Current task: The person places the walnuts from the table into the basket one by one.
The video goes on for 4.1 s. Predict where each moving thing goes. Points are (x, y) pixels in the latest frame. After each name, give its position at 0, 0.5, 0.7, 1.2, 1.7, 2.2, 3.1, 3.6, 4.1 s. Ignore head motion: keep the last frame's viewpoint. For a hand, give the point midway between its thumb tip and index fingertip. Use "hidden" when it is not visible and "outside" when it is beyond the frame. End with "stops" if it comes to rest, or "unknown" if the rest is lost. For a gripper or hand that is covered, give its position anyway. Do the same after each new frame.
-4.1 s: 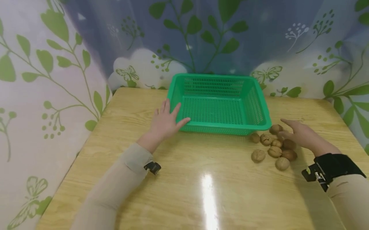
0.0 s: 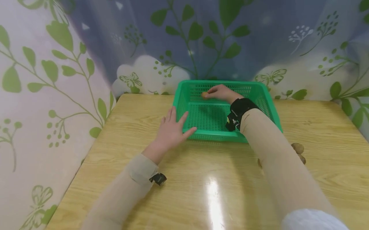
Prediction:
walnut: (205, 95) (194, 100) (191, 103) stops
walnut: (298, 148) (298, 148) (298, 148) (298, 148) (298, 148) (298, 148) (299, 140) (300, 126) (292, 116)
right hand: (205, 96) (194, 101) (194, 99) (219, 89) (275, 111) (291, 138) (293, 136) (295, 122) (287, 113)

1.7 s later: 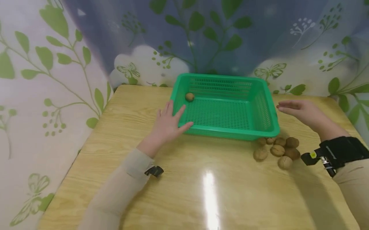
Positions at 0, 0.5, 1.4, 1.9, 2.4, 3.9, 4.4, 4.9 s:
walnut: (292, 142) (292, 142) (295, 135) (297, 121) (290, 110) (235, 81) (218, 81) (205, 95)
right hand: (274, 106) (287, 133) (290, 131) (293, 117) (285, 108) (232, 81) (217, 81) (205, 95)

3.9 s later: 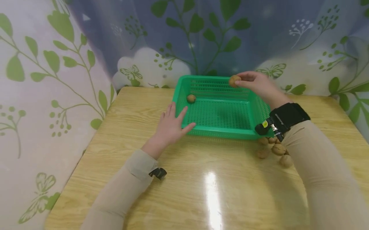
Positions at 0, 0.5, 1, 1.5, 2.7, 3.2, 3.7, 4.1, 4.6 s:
walnut: (235, 81) (218, 82) (206, 96) (201, 98) stops
right hand: (232, 81) (218, 82) (206, 95) (201, 94) (271, 106) (282, 135) (280, 137) stops

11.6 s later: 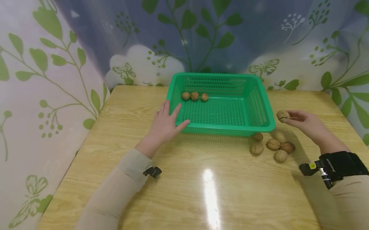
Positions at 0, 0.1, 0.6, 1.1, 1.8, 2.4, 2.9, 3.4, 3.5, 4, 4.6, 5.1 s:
cracked walnut: (283, 116) (284, 114) (279, 96) (255, 79) (223, 80) (215, 94) (215, 98) stops
right hand: (279, 114) (280, 113) (276, 96) (253, 80) (223, 82) (214, 94) (222, 83) (257, 94) (265, 99) (284, 127) (282, 143) (286, 137)

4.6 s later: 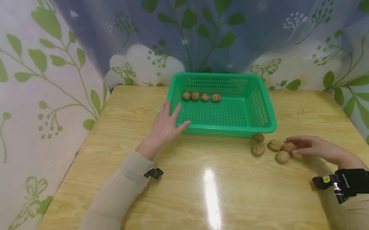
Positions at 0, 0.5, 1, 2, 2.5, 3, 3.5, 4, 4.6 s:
dark brown walnut: (289, 148) (291, 143) (291, 112) (243, 73) (233, 84) (232, 92) (218, 104) stops
right hand: (283, 143) (287, 138) (288, 110) (241, 74) (232, 83) (230, 91) (231, 89) (230, 82) (266, 91)

